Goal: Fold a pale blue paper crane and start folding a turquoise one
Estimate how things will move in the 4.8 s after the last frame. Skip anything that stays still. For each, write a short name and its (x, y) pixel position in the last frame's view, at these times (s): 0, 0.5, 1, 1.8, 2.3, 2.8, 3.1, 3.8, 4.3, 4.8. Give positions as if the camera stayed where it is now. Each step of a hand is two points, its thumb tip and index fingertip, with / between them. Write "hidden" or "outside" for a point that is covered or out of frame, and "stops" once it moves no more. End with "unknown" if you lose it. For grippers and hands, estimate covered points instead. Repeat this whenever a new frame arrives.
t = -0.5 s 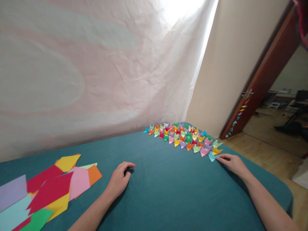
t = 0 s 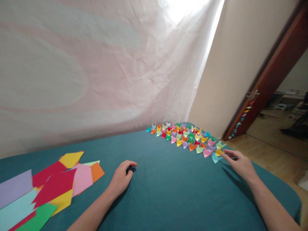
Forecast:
pink paper square: (83, 178) (83, 178) (83, 178) (83, 178) (81, 182) (82, 182) (83, 182) (94, 172) (114, 175) (109, 178)
left hand: (130, 171)/(137, 166) (129, 175)/(137, 169) (126, 171)/(131, 163) (84, 188)/(89, 168) (77, 195)/(86, 174) (78, 192)/(85, 171) (79, 187)/(82, 175) (92, 164)/(90, 167) (107, 168)/(110, 167) (74, 186)/(68, 176)
right hand: (223, 154)/(223, 152) (165, 171)/(160, 171) (138, 175)/(133, 177) (138, 174)/(133, 175) (138, 175)/(133, 177) (138, 174)/(133, 175) (138, 174)/(133, 175) (138, 173)/(134, 174) (139, 175)/(132, 173) (137, 176)/(131, 176)

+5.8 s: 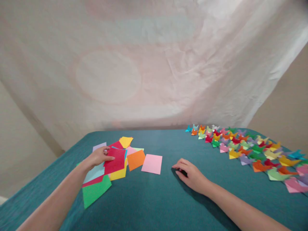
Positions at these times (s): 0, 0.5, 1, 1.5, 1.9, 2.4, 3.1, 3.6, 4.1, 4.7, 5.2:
pink paper square: (152, 164) (152, 164) (152, 164) (152, 164) (142, 160) (139, 158) stops
red paper square: (115, 160) (106, 167) (95, 175) stops
turquoise paper square: (126, 154) (126, 154) (126, 154) (117, 160) (117, 160) (123, 144) (182, 168) (181, 171) (181, 170) (182, 172) (179, 171)
right hand: (179, 172)/(172, 170) (180, 172)/(173, 169) (179, 172)/(172, 171) (170, 183)/(163, 175) (148, 182)/(144, 171) (159, 181)/(149, 171) (192, 178)/(185, 177) (191, 182)/(186, 182) (189, 174)/(194, 180) (187, 175)/(194, 181) (185, 173)/(189, 179)

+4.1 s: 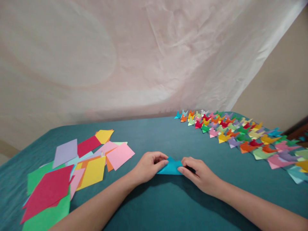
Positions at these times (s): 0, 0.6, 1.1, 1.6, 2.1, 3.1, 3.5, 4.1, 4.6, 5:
turquoise paper square: (171, 167) (171, 170) (168, 169) (170, 165) (168, 165) (170, 166) (170, 166) (169, 165) (168, 159) (167, 159)
left hand: (169, 163)/(169, 162) (168, 165)/(171, 158) (163, 159)/(167, 154) (184, 205)/(175, 174) (180, 207)/(175, 174) (180, 207)/(175, 173) (176, 198)/(173, 173) (160, 175)/(167, 167) (160, 169)/(166, 162) (161, 170)/(166, 163)
right hand: (179, 168)/(185, 175) (177, 170)/(185, 176) (175, 168)/(179, 173) (173, 165)/(176, 167) (173, 163)/(175, 165) (182, 173)/(177, 168) (182, 173)/(175, 169) (181, 170)/(175, 168) (183, 164)/(174, 162) (179, 163)/(171, 161)

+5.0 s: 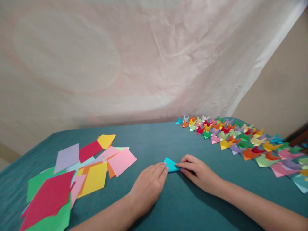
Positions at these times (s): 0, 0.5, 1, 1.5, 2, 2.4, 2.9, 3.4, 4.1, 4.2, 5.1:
left hand: (165, 177)/(169, 170) (172, 188)/(174, 169) stops

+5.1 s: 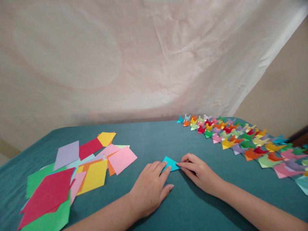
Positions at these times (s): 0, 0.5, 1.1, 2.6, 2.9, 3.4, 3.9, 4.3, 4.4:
left hand: (173, 187)/(173, 170) (174, 188)/(174, 170) (175, 190)/(173, 170) (175, 190)/(174, 170) (176, 190)/(175, 170) (175, 189)/(176, 172) (168, 185)/(167, 175) (161, 186)/(159, 180) (156, 182)/(157, 180)
right hand: (184, 168)/(175, 167) (182, 178)/(174, 170) (180, 184)/(171, 171) (187, 175)/(183, 172) (185, 176)/(176, 172) stops

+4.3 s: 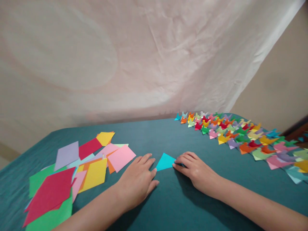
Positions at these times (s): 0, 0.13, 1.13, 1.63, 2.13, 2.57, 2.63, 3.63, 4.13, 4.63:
turquoise paper square: (165, 162) (165, 162) (167, 161) (167, 162) (167, 162) (167, 161) (167, 161) (171, 167) stops
left hand: (158, 181)/(157, 176) (154, 178)/(155, 176) (168, 183)/(171, 169) (164, 180)/(161, 172) (162, 182)/(160, 176) (158, 169)/(157, 166) (160, 169)/(161, 162) (162, 169)/(167, 157) (160, 167)/(167, 158) (160, 167)/(167, 158)
right hand: (180, 170)/(173, 168) (180, 170)/(172, 168) (183, 166)/(178, 167) (187, 165)/(184, 168) (188, 162)/(184, 169) (185, 162)/(176, 155) (183, 164)/(175, 155) (180, 166)/(179, 169) (182, 163)/(185, 174) (181, 164)/(181, 171)

